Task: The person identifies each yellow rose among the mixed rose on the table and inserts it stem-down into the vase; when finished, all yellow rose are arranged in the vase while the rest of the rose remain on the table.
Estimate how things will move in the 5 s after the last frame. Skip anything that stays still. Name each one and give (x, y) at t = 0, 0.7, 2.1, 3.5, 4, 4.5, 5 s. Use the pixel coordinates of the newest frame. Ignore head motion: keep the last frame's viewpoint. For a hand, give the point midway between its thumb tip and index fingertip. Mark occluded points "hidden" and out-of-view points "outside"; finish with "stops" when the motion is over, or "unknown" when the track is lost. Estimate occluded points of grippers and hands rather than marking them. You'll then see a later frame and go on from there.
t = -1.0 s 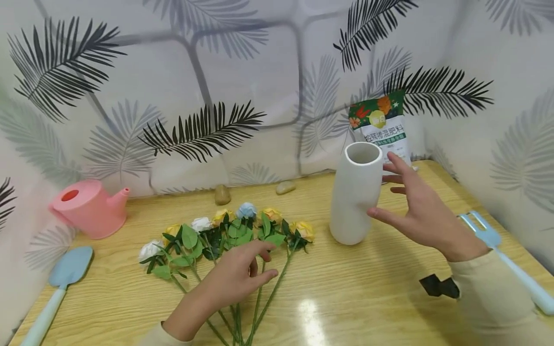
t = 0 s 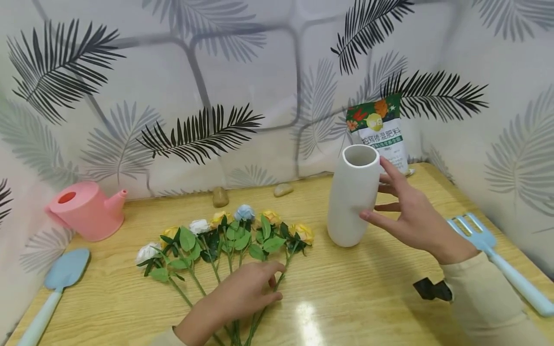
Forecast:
yellow rose: (302, 235) (305, 235) (303, 223) (316, 74) outside outside (360, 26)
left hand: (286, 275) (289, 272) (290, 261) (314, 143) (340, 77) (354, 74) (351, 110)

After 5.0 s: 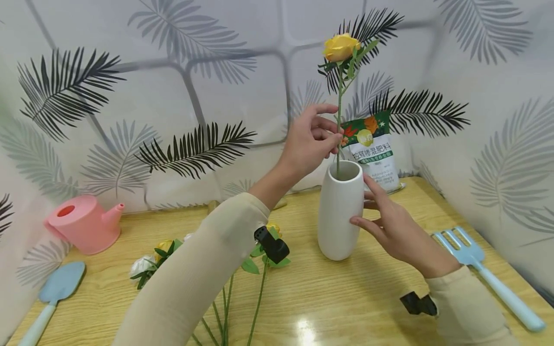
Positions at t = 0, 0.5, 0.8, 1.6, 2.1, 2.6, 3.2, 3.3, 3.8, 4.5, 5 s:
yellow rose: (341, 51) (346, 96) (356, 104) (360, 128) (358, 153) (351, 162) (348, 166) stops
left hand: (336, 126) (343, 136) (348, 143) (348, 156) (344, 162) (337, 166) (323, 169) (319, 170) (298, 196) (272, 257) (270, 273)

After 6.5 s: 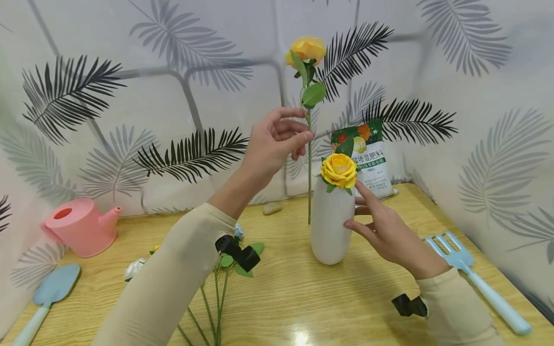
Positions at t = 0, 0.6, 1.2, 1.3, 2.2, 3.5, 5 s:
yellow rose: (306, 55) (301, 7) (327, 39) (326, 47) (321, 109) (315, 124) (315, 124)
left hand: (309, 130) (319, 90) (326, 120) (325, 126) (319, 166) (280, 201) (223, 265)

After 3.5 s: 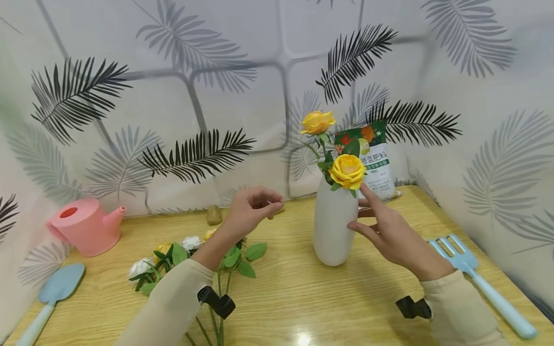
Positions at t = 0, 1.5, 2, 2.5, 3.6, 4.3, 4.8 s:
yellow rose: (212, 235) (212, 235) (213, 237) (210, 232) (252, 115) (280, 38) (281, 5)
left hand: (283, 201) (226, 266) (228, 264) (223, 257) (268, 169) (302, 111) (308, 83)

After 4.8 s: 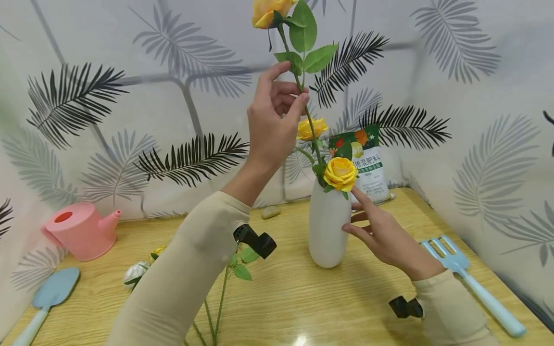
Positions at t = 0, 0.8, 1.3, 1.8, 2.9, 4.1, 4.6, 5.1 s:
yellow rose: (274, 13) (293, 67) (297, 96) (301, 122) (280, 128) stops
left hand: (300, 88) (311, 129) (315, 150) (316, 165) (307, 177) (196, 265) (191, 277) (185, 286)

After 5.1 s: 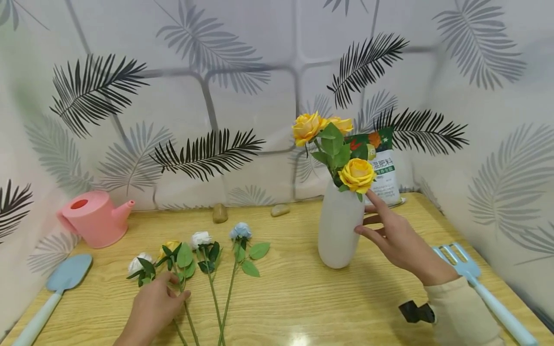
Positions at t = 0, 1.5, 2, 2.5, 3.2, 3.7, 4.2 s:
yellow rose: (171, 250) (233, 141) (288, 90) (279, 37) (283, 42) (301, 98) hidden
left hand: (194, 279) (252, 206) (301, 169) (314, 129) (315, 129) (327, 157) unknown

